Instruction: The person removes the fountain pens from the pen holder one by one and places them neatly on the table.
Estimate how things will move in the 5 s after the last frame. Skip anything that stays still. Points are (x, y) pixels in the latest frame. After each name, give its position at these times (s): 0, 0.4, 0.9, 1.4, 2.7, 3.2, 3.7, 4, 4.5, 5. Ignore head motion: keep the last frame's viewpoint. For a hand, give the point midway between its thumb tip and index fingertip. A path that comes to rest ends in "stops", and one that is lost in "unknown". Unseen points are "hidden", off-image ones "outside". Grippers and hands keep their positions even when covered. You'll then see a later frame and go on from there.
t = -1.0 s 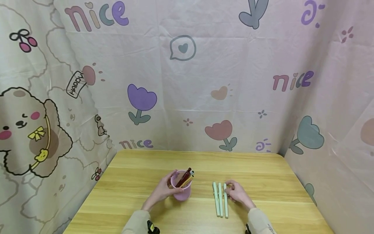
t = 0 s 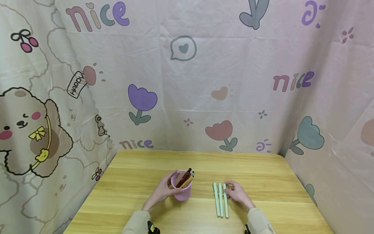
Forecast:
right hand: (222, 189) (222, 189) (222, 189) (222, 189) (205, 184) (191, 181) (187, 181) (186, 182) (187, 181) (190, 180)

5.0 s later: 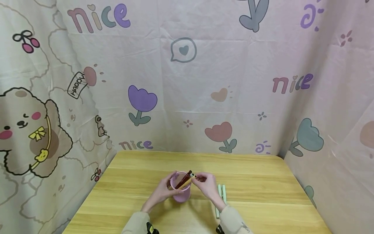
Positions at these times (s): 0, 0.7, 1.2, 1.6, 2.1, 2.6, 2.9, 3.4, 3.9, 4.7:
yellow fountain pen: (186, 185) (192, 180) (200, 177) (209, 178) (217, 185) (227, 190) (232, 193) (233, 194) (234, 197) (233, 200)
right hand: (189, 181) (197, 176) (207, 171) (213, 168) (215, 172) (220, 175) (226, 178) (229, 182) (229, 186) (228, 188)

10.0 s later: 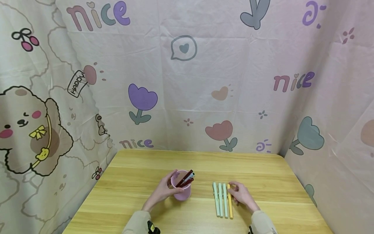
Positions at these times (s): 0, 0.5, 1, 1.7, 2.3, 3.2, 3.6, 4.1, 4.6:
dark red fountain pen: (186, 183) (186, 183) (186, 183) (186, 183) (186, 183) (186, 185) (188, 184) (190, 180) (196, 172)
right hand: (226, 189) (226, 188) (224, 183) (205, 184) (187, 182) (186, 182) (189, 179) (193, 175) (200, 169)

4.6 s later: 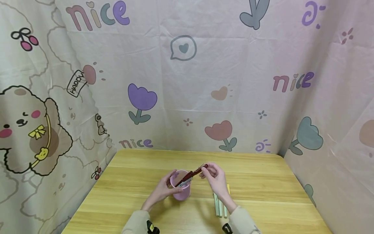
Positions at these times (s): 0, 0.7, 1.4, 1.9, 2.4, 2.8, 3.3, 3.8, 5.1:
dark red fountain pen: (195, 172) (210, 173) (219, 180) (225, 186) (231, 191) (234, 194) (235, 197) (236, 200) (235, 201)
right hand: (199, 169) (210, 164) (218, 169) (223, 173) (229, 177) (230, 181) (231, 184) (230, 188) (229, 191)

